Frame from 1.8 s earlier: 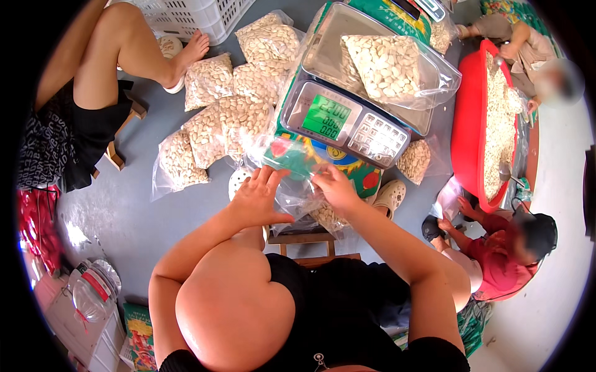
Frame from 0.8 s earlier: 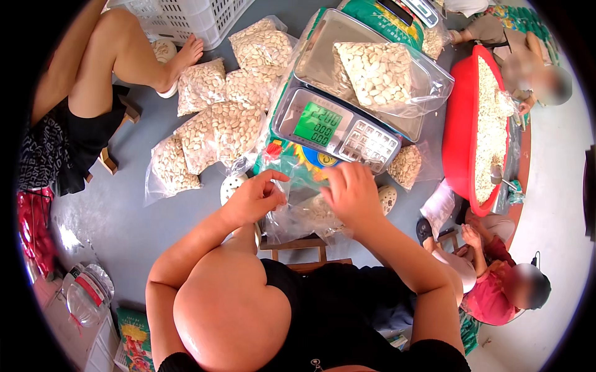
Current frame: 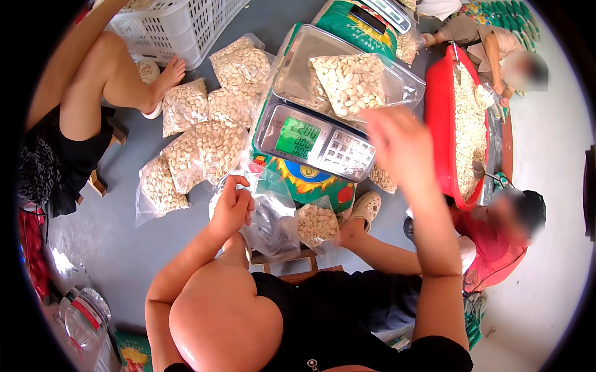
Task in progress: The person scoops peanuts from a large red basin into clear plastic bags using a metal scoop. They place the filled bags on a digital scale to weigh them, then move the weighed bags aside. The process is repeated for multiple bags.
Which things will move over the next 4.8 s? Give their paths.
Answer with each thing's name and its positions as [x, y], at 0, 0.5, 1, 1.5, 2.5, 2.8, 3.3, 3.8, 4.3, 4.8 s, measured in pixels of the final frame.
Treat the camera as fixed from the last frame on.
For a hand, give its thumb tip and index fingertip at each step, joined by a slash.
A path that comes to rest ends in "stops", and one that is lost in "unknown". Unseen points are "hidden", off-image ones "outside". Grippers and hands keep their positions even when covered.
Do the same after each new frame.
nearly empty clear plastic bag: [268, 200] [278, 207] [275, 208] [280, 211] [289, 220] [280, 212] [279, 215] stops
left hand: [248, 192]/[252, 193] [264, 211]/[265, 206] [273, 222]/[276, 219] [271, 221]/[276, 216] [273, 221]/[282, 209] [273, 222]/[284, 208] [266, 224]/[282, 207] [267, 225]/[284, 210] stops
right hand: [367, 136]/[361, 125] [355, 98]/[364, 61] [358, 81]/[349, 63] [376, 72]/[379, 61] [287, 229]/[283, 222] [270, 205]/[267, 193] [372, 133]/[369, 128] [354, 92]/[356, 56] [367, 75]/[364, 64] [386, 135]/[387, 119]

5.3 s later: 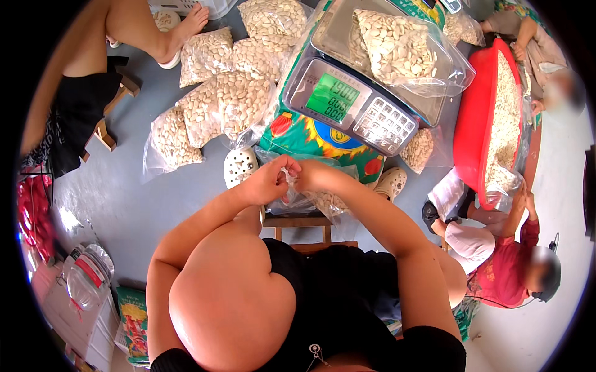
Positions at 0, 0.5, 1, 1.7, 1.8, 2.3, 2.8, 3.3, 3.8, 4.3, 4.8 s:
right hand: [297, 188]/[293, 176] [318, 175]/[311, 167] [399, 41]/[406, 31] [425, 32]/[425, 38] [438, 39]/[434, 48] [325, 177]/[325, 186] [281, 175]/[280, 176] [411, 67]/[418, 55] [400, 57]/[401, 44] [431, 56]/[424, 54] [457, 73]/[466, 106]

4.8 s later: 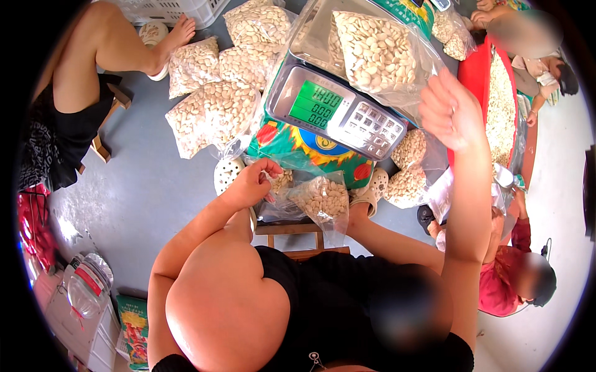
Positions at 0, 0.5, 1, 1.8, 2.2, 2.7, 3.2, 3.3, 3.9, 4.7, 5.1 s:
clear bag filled with pale seeds: [379, 53] [379, 53] [379, 53] [375, 45] [267, 43] [222, 77] [226, 71] stops
clear bag filled with pale seeds: [322, 199] [322, 199] [322, 199] [322, 199] [322, 199] [322, 199] [320, 199] [322, 200] [445, 128] [393, 53] [377, 50]
left hand: [268, 186]/[279, 174] [269, 186]/[280, 174] [266, 186]/[279, 174] [261, 186]/[274, 174] stops
right hand: [441, 71]/[451, 106] [293, 182]/[289, 181] [431, 111]/[417, 120] [414, 31]/[412, 44] outside [237, 121]/[253, 114] [337, 219]/[344, 215] [341, 223]/[350, 220] [513, 150]/[506, 164] [451, 79]/[465, 95] [414, 59]/[423, 47]

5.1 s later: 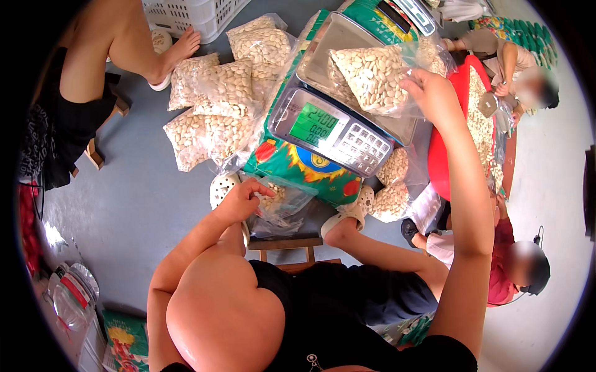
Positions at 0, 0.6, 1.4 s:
right hand: [403, 86]/[410, 75] [367, 91]/[380, 49] [398, 68]/[400, 57]

